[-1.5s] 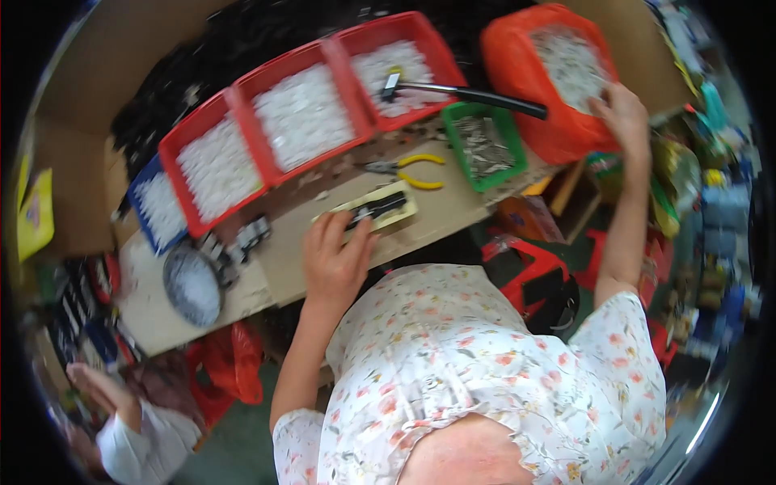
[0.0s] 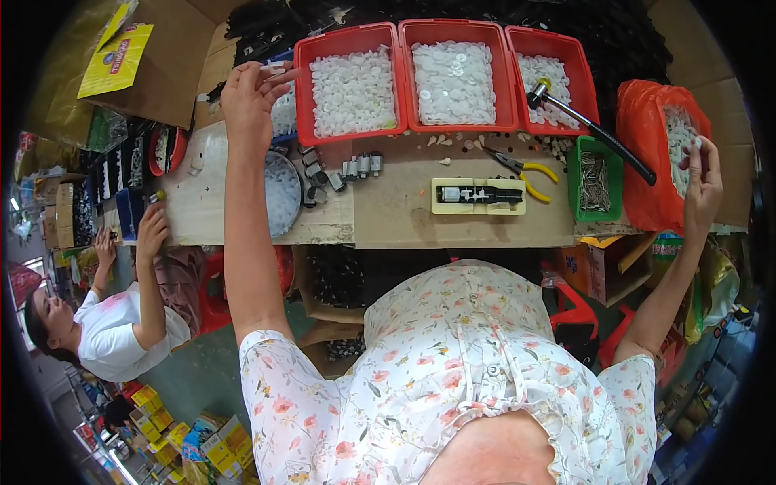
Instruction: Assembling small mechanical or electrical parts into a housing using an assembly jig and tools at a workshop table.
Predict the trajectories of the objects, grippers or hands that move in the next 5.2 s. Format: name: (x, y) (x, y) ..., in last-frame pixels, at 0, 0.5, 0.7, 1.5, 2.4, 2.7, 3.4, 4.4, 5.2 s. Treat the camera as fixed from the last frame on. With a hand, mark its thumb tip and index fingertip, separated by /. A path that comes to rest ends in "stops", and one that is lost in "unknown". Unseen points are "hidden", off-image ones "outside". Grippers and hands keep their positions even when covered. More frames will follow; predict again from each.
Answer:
long white plastic shaft: (697, 143) (650, 135) (637, 135) (619, 133) (474, 197) (478, 199) (486, 193) (507, 192) (506, 193)
small white plastic rod: (274, 68) (255, 86) (250, 138) hidden (437, 189) (455, 196) (462, 192) (474, 192) hidden
left hand: (257, 59)/(263, 61) (253, 95)/(254, 90) (248, 144)/(246, 134) (281, 191)/(282, 185) (428, 193)/(427, 181) (444, 200)/(445, 187) (455, 193)/(451, 179) (471, 202)/(469, 183) (483, 201)/(486, 189)
right hand: (692, 148)/(693, 136) (647, 138)/(648, 124) (634, 139)/(634, 125) (621, 138)/(621, 122) (478, 199)/(474, 191) (485, 201)/(480, 197) (491, 210)/(492, 181) (522, 214)/(524, 189) (513, 210)/(514, 188)

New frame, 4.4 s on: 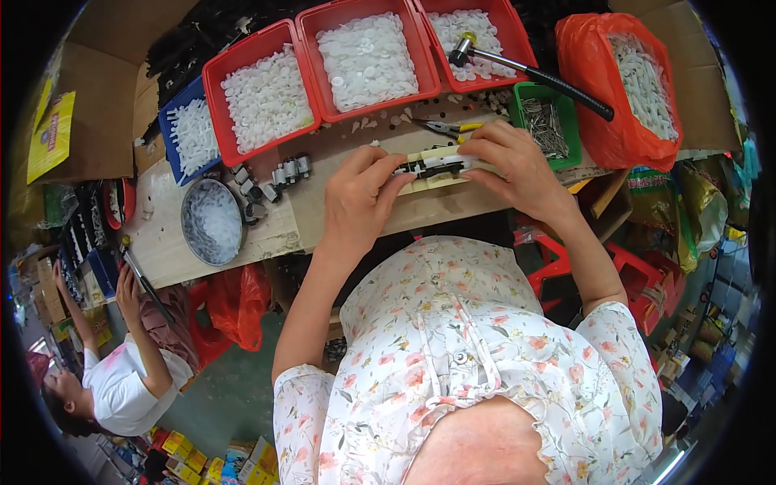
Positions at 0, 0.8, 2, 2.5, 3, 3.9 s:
black housing cover: hidden hidden hidden (398, 97) (414, 161) (418, 165)
left hand: (409, 180)/(402, 160) (424, 175)/(424, 163) (426, 177)/(427, 165) (381, 118)/(371, 96) (363, 146)/(357, 132) (416, 186)/(414, 168)
right hand: (469, 180)/(466, 154) (460, 177)/(455, 154) outside (416, 103)/(409, 87) (439, 170)/(430, 142) (465, 87)/(463, 65)

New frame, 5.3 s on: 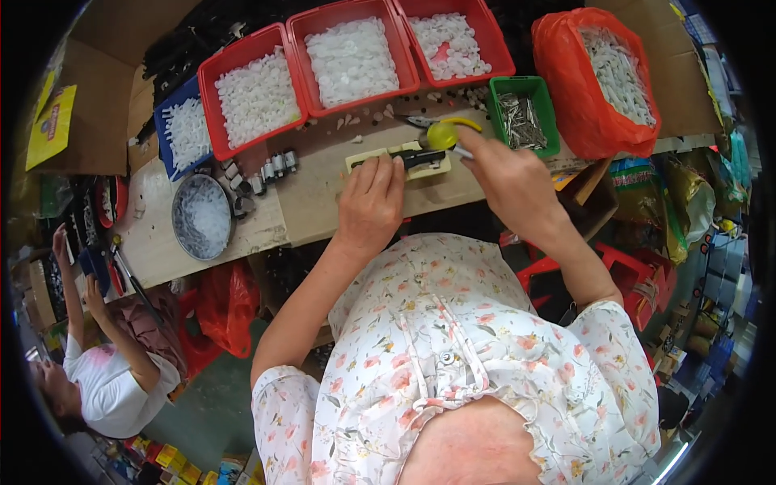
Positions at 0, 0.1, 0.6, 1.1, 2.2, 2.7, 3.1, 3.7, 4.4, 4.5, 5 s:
mallet with yellow tip and black handle: (497, 170) (510, 165) (451, 175) (472, 179) (510, 80) (508, 70) stops
yellow-handled pliers: (427, 124) (427, 124) (427, 124) (427, 124) (427, 124) (449, 120) (452, 121) (474, 128) (461, 148) (458, 153) (466, 169)
black housing shell: (406, 161) (406, 161) (406, 161) (406, 161) (416, 159) (364, 142) (362, 160) (369, 176) (394, 174) (396, 171) (408, 213)
black housing cover: (406, 159) (406, 159) (406, 159) (406, 159) (409, 159) (358, 149) (352, 166) (363, 178) (388, 180) (390, 176) (398, 220)
left hand: (396, 183)/(398, 164) (402, 192)/(402, 171) (408, 211)/(409, 187) (380, 207)/(380, 190) (405, 172)/(407, 145) (375, 133)/(369, 127) (396, 135)/(384, 130) (391, 148)/(377, 146) (416, 174)/(401, 162) (412, 175)/(400, 177) (389, 173)/(406, 221)
right hand: (476, 168)/(468, 141) (471, 162)/(465, 131) (427, 178)/(394, 146) (441, 178)/(419, 149) (475, 69)/(472, 57) (457, 143)/(459, 129) (460, 145)/(456, 133) (477, 142)/(476, 135) (473, 166)/(469, 160) (476, 168)/(471, 164) (472, 185)/(470, 177)

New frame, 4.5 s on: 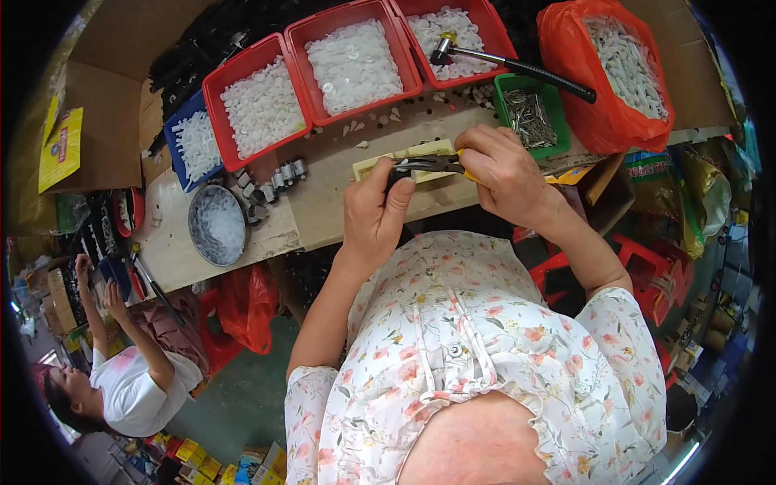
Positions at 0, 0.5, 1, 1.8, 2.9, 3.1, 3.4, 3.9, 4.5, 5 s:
yellow-handled pliers: (452, 164) (461, 178) (447, 155) (418, 183) (442, 160) (445, 164) (466, 159) (470, 149) (456, 130) (455, 131)
black housing shell: (396, 179) (404, 225) (372, 172) (370, 171) (345, 166) (342, 168) (342, 183) (332, 171) (283, 270) (283, 230)
black housing cover: (396, 179) (404, 225) (372, 172) (370, 171) (345, 166) (342, 168) (342, 183) (332, 171) (283, 270) (283, 230)
left hand: (416, 180)/(405, 181) (390, 181)/(410, 227) (323, 121)/(355, 133) (307, 124)/(349, 136) (313, 125)/(324, 141) (338, 122)/(343, 150) (388, 135)/(375, 162) (291, 125)/(315, 147) (294, 240)/(296, 253) (236, 207)/(251, 199)
right hand: (481, 169)/(476, 165) (479, 185)/(475, 178) (457, 176)/(441, 167) (405, 217)/(430, 196) (430, 179)/(438, 175) (435, 180)/(444, 178) (454, 174)/(465, 174) (458, 162)/(484, 168) (454, 139)/(472, 138) (449, 145)/(466, 142)

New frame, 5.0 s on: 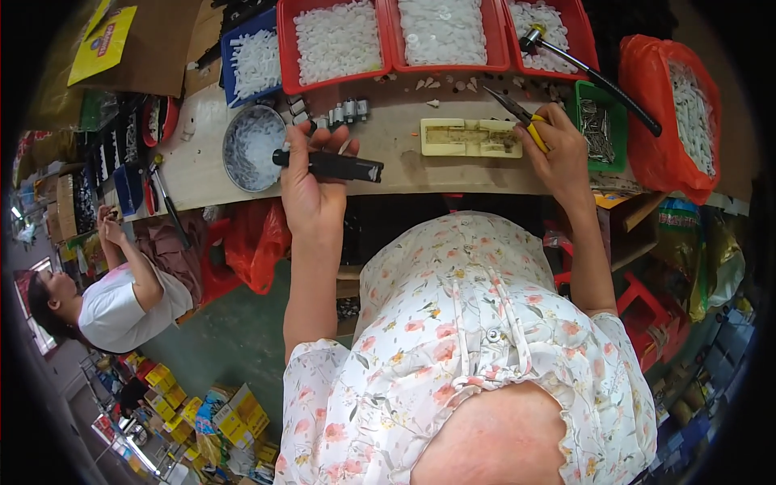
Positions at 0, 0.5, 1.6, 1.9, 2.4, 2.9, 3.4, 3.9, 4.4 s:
yellow-handled pliers: (527, 119) (530, 115) (544, 128) (528, 110) (513, 111) (517, 105) stops
black housing shell: (330, 166) (347, 150) (428, 156) (342, 238) hidden hidden hidden hidden hidden
black housing cover: (330, 166) (347, 150) (428, 156) (342, 238) hidden hidden hidden hidden hidden
black housing shell: hidden hidden hidden hidden hidden outside (465, 140) (456, 143) (465, 139)
left hand: (287, 130)/(305, 127) (309, 115)/(324, 109) (469, 121)/(441, 151) (365, 236)/(348, 224) outside outside (405, 142)/(406, 119) (364, 122)/(358, 99) (359, 104)/(356, 93)
right hand: (519, 130)/(536, 133) (523, 124)/(537, 130) (537, 136)/(555, 146) (526, 120)/(543, 125) (527, 133)/(528, 115) (523, 122)/(523, 93) (485, 149)/(485, 136) (483, 158)/(476, 144) (438, 131)/(440, 108)

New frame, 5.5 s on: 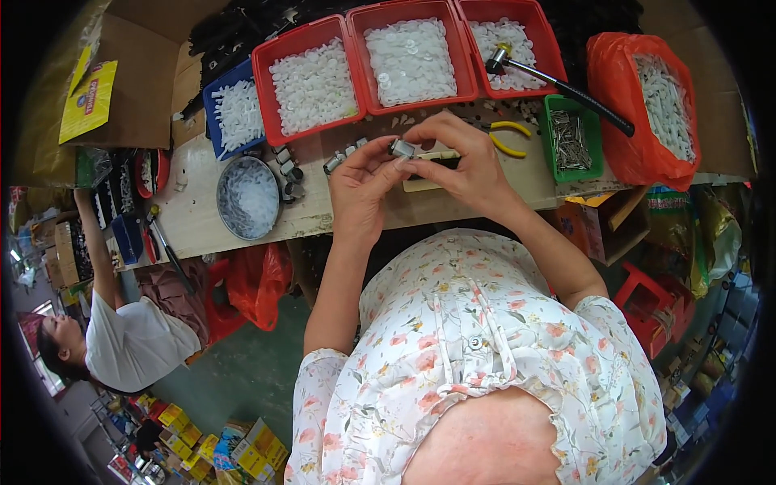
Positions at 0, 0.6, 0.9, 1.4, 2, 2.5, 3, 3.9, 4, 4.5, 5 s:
small silver motor: (403, 149) (415, 169) (413, 168) (411, 165) (419, 172) stops
small white plastic gear: hidden hidden hidden hidden hidden hidden hidden (338, 83) (341, 83) (425, 140) (433, 148)
small metal pin: hidden hidden hidden hidden hidden hidden (572, 135) (515, 119) (493, 118) (430, 130) (436, 138)
left hand: (401, 163)/(396, 137) (397, 179)/(394, 165) (380, 181)/(381, 167) (414, 182)/(420, 162) (407, 185)/(409, 169) (378, 123)/(376, 112) (323, 93)/(321, 81) (335, 84)/(333, 79) (341, 87)/(336, 83) (418, 148)/(415, 140) (428, 155)/(429, 150)
right hand: (411, 165)/(410, 135) (426, 181)/(425, 164) (402, 181)/(403, 169) (407, 176)/(412, 164) (575, 136)/(579, 127) (562, 141)/(566, 138) (576, 137)/(578, 133) (521, 122)/(523, 116) (499, 119)/(500, 115) (435, 129)/(434, 124) (441, 137)/(441, 131)

